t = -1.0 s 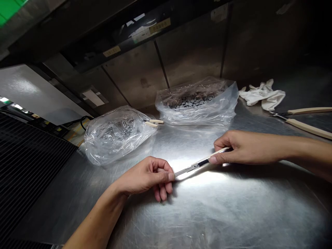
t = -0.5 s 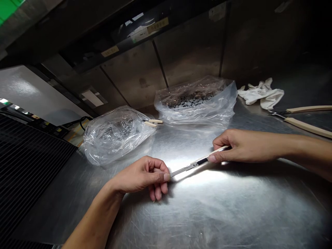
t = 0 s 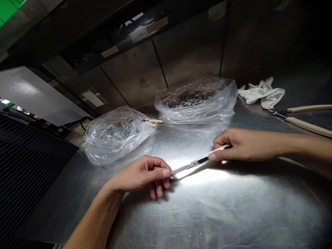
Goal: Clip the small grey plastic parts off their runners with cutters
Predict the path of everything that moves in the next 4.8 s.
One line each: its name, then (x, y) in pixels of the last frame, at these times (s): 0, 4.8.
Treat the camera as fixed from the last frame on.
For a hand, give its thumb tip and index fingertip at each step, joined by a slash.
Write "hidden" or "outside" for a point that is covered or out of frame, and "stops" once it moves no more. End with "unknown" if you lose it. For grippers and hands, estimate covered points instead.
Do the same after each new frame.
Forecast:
cream-handled utility knife: (202, 160) (162, 186)
left hand: (174, 174)/(171, 180) (162, 150)/(173, 160)
right hand: (214, 163)/(224, 162) (170, 191)/(169, 149)

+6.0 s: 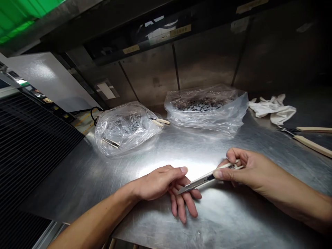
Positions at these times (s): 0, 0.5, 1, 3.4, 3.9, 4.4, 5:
cream-handled utility knife: (209, 178) (207, 181) (209, 179) hidden hidden (201, 181) (208, 180)
right hand: (214, 176)/(230, 167) (210, 175)/(227, 171) (209, 177)/(222, 174) unknown

